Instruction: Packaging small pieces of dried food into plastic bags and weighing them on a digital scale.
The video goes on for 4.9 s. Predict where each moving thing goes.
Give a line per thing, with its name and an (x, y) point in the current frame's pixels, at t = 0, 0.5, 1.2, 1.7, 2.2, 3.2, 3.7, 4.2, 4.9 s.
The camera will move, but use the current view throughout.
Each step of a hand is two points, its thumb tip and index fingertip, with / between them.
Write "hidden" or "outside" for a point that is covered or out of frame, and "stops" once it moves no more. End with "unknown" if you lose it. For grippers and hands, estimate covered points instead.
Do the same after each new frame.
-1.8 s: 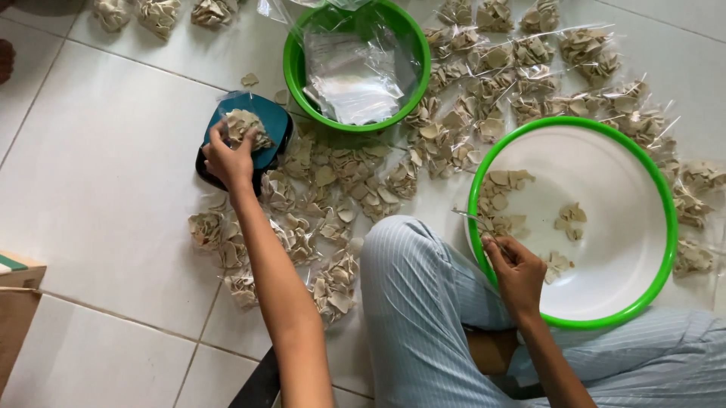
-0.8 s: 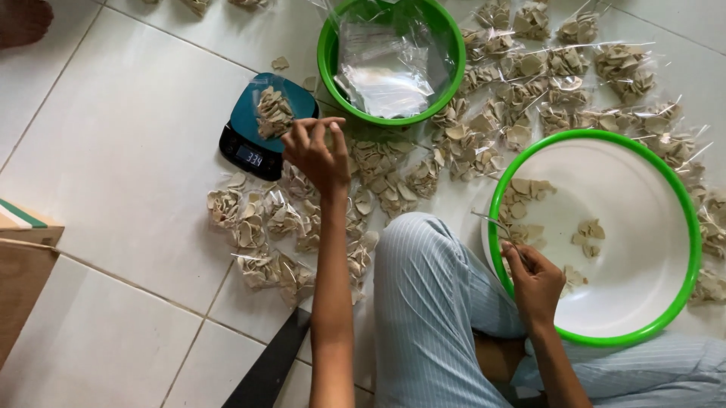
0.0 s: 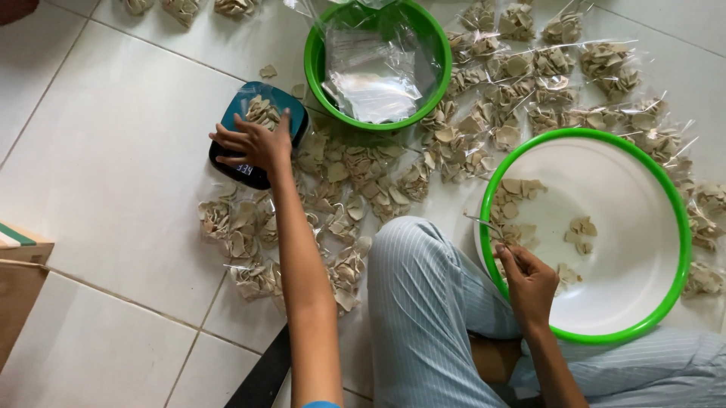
small clear bag filled with dried chips: (261, 113) (259, 107) (354, 137) (580, 250) (643, 293) (649, 299) (636, 299) (643, 311) (633, 308)
metal spoon: (485, 224) (486, 225) (543, 234) (634, 268) (719, 332) (676, 338) (725, 318) (666, 343) (658, 331)
left hand: (288, 114)/(237, 117) (275, 120)/(244, 115) (374, 133)/(323, 127) (570, 249)/(542, 221) (599, 268)/(593, 263) (595, 280)/(594, 267) (586, 282)/(591, 261) (598, 284)/(595, 273) (589, 288)/(592, 272)
right hand: (498, 248)/(495, 255) (505, 247)/(496, 255) (559, 266)/(558, 250) (669, 306)/(665, 292) outside (685, 345)/(688, 345) outside (690, 349)/(683, 346) (675, 337)/(675, 337)

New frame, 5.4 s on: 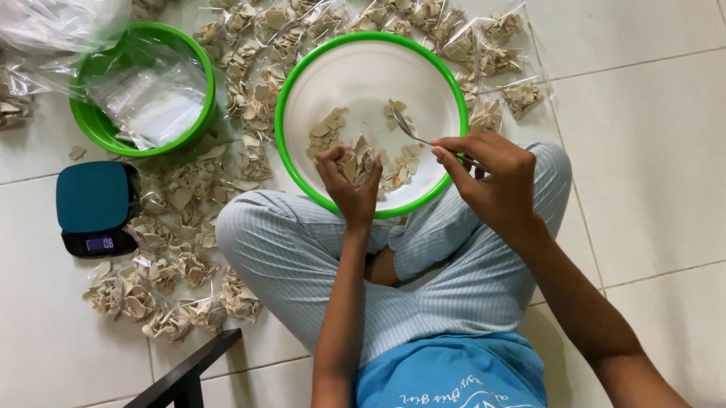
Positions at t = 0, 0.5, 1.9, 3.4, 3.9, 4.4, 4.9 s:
small clear bag filled with dried chips: (360, 161) (102, 183) (90, 181) (258, 142) hidden hidden hidden
metal spoon: (416, 135) (378, 195) (374, 187) (383, 199) (375, 198) (375, 174) (375, 174)
white basin with green rim: (372, 125) (372, 125) (372, 125) (372, 125) (362, 132) (350, 136) (355, 133)
left hand: (376, 155)/(346, 151) (126, 169)/(85, 194) (106, 166)/(38, 197) (267, 144)/(259, 142) (289, 174)/(267, 157) (279, 168)/(257, 144) (268, 178)/(283, 188)
right hand: (434, 150)/(433, 144) (376, 199)/(376, 196) (374, 197)/(373, 192) (380, 196)/(380, 193) (384, 182)/(387, 186) (420, 129)/(422, 87) (438, 77)/(445, 96)

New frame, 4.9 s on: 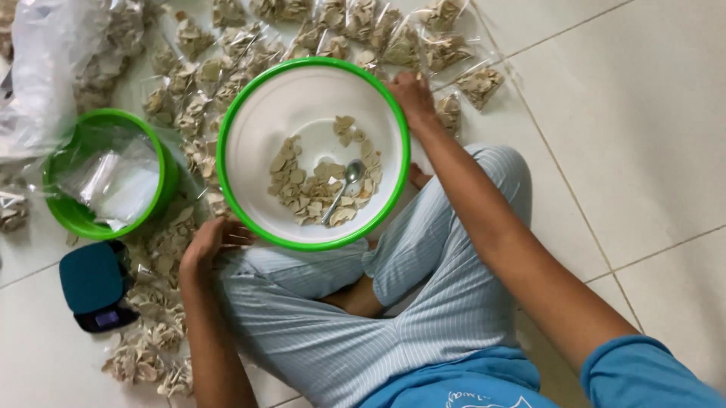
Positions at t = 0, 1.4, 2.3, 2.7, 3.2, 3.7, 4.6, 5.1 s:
metal spoon: (344, 188) (344, 188) (344, 188) (344, 188) (344, 188) (344, 188) (344, 188) (329, 207)
small clear plastic bag: hidden hidden (266, 168) (299, 192) (290, 198) (303, 193) (286, 194) (265, 197)
left hand: (231, 223)/(250, 228) (136, 187)/(116, 196) (251, 168)/(233, 142) (291, 182)/(272, 166) (296, 187)/(267, 171) (283, 175)/(295, 163) (267, 176)/(276, 177) (236, 187)/(246, 189)
right hand: (379, 80)/(393, 95) (350, 59)/(365, 88) (285, 168)/(283, 164) (290, 137)/(267, 170) (301, 211)/(286, 195) (312, 195)/(307, 182) (308, 217)/(279, 188) (331, 199)/(329, 202)

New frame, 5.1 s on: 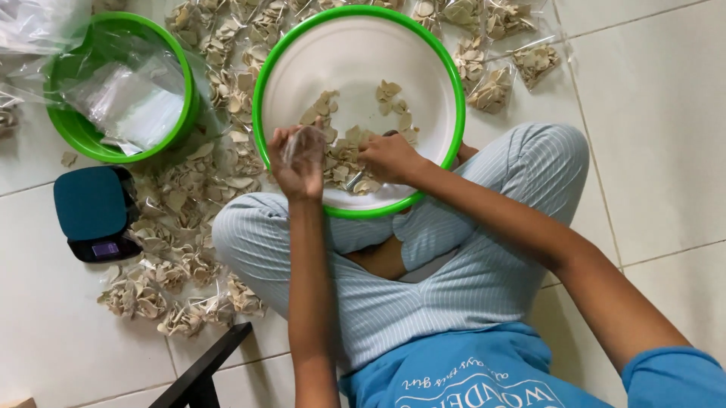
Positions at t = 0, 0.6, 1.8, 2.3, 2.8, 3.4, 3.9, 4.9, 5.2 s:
metal spoon: (363, 171) (372, 165) (381, 152) (370, 177) (345, 120) (390, 131) (380, 179) (368, 93) (363, 154)
small clear plastic bag: (304, 148) (312, 146) (307, 144) (307, 145) (312, 150) (314, 145) (314, 147) (300, 127) (287, 123)
left hand: (275, 133)/(285, 136) (290, 134)/(296, 141) (273, 134)/(287, 147) (271, 136)/(287, 149) (286, 137)/(296, 154) (282, 136)/(295, 155) (281, 138)/(294, 156) (268, 145)/(281, 142) (259, 147)/(272, 138)
right hand: (367, 163)/(365, 166) (374, 168)/(361, 168) (397, 155)/(392, 156) (381, 174)/(374, 178) (375, 111)/(362, 115) (416, 137)/(409, 128) (399, 168)/(391, 172) (394, 97)/(388, 100) (386, 167)/(374, 153)

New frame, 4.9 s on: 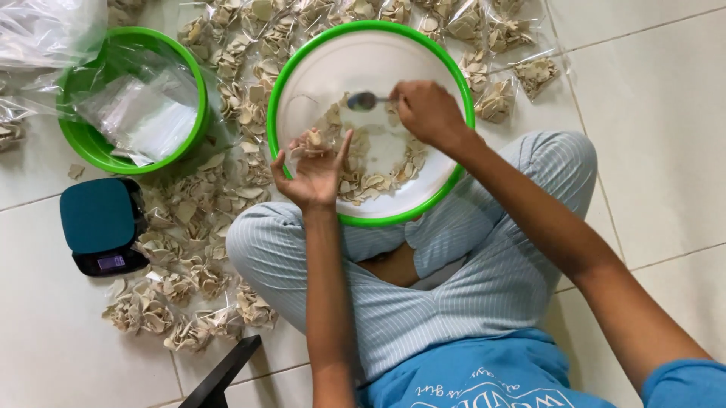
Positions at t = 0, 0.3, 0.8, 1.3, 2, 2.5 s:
metal spoon: (375, 101) (369, 160) (368, 177) (364, 104) (405, 95) (421, 154)
small clear plastic bag: (310, 134) (298, 130) (298, 129) (321, 134) (305, 119) (305, 119)
left hand: (279, 152)/(292, 149) (271, 153)/(283, 144) (272, 152)/(282, 144) (298, 148)/(303, 143) (297, 139)/(293, 123) (296, 133)/(291, 118)
right hand: (401, 104)/(394, 107) (391, 173)/(379, 160) (381, 174)/(366, 176) (404, 89)/(387, 101) (435, 89)/(427, 93) (431, 148)/(426, 149)

